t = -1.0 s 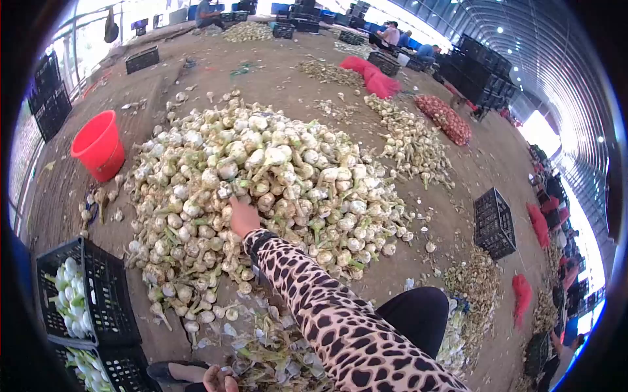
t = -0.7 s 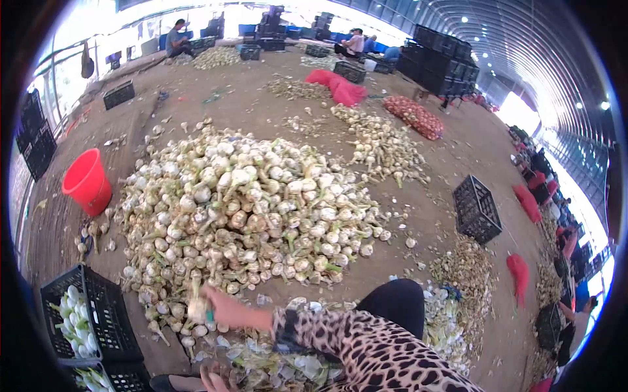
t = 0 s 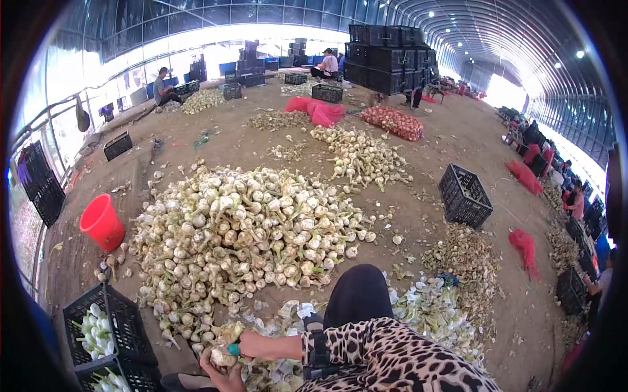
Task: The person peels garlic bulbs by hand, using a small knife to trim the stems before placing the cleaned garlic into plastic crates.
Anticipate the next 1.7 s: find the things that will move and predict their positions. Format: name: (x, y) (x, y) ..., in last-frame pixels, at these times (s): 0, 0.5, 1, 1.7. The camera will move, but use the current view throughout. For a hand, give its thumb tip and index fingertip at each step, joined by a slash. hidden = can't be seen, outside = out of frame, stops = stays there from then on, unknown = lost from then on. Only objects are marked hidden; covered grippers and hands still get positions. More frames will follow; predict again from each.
left hand: (232, 360)/(208, 350) (230, 363)/(207, 351) (195, 362)/(208, 348) (214, 362)/(218, 347)
right hand: (232, 350)/(240, 354) (230, 349)/(234, 342) (224, 348)/(219, 336) (229, 345)/(222, 340)

